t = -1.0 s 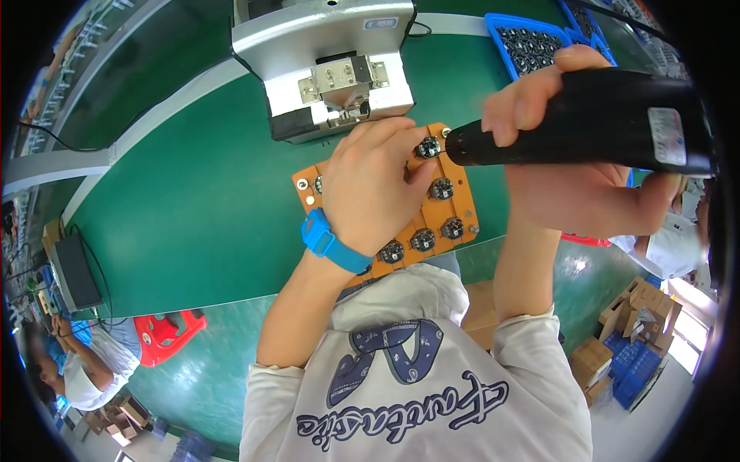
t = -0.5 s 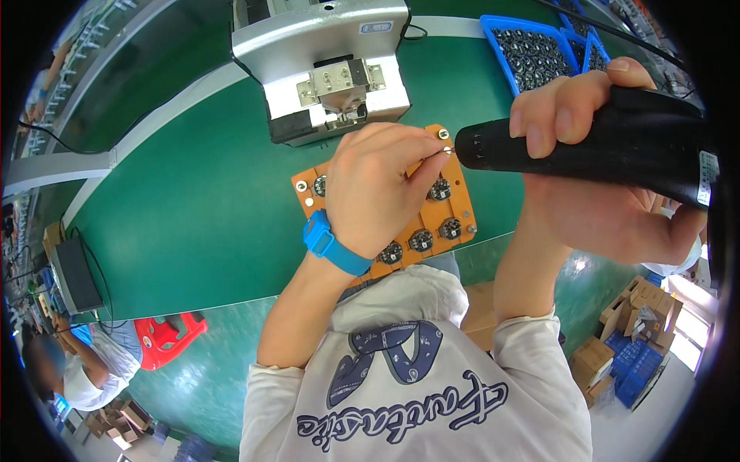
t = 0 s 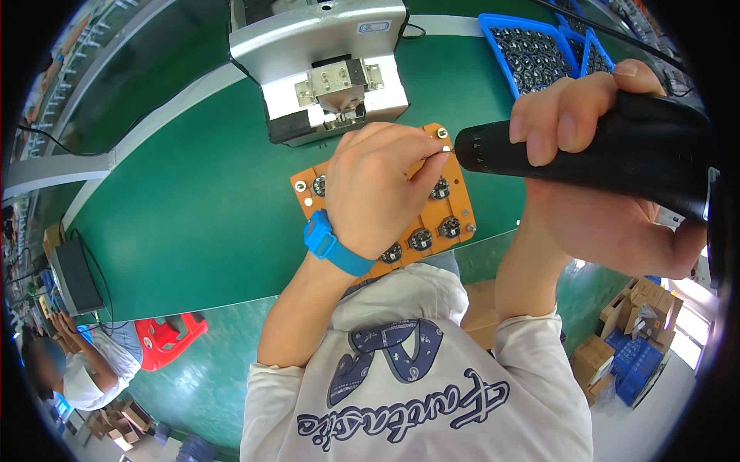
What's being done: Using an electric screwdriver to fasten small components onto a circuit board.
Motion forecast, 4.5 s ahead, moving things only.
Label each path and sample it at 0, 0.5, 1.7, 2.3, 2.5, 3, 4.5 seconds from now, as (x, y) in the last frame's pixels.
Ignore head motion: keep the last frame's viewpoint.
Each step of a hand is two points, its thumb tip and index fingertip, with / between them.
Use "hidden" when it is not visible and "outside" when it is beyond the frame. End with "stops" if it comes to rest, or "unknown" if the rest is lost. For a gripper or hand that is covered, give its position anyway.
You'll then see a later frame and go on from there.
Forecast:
black electric screwdriver: (592, 144) (584, 140) (541, 100) (550, 118) (580, 190) (563, 192) (408, 3)
orange fixture board with components: (385, 202) (385, 202) (385, 202) (385, 202) (385, 202) (398, 198) (408, 190)
left hand: (434, 157)/(431, 150) (432, 159)/(429, 152) (419, 165)/(418, 142) (410, 170)/(406, 150) (367, 263)/(337, 207) (363, 277)/(317, 207) (365, 223)/(358, 200)
right hand: (706, 258)/(606, 37) (698, 178)/outside (648, 160)/(486, 40) (658, 204)/(538, 50) (687, 336)/(640, 100) (690, 294)/(612, 93) unknown

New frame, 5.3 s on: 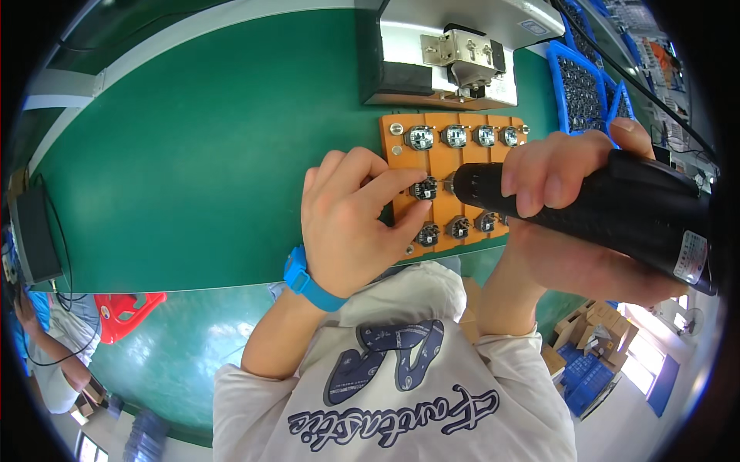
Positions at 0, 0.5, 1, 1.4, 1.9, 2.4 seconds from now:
black electric screwdriver: (584, 206) (580, 207) (576, 205) (575, 209) (609, 203) (609, 88)
right hand: (683, 314)/(625, 86) (676, 326)/(623, 102) (672, 350)/(620, 104) (665, 343)/(608, 123) (686, 322)/(648, 109) unknown

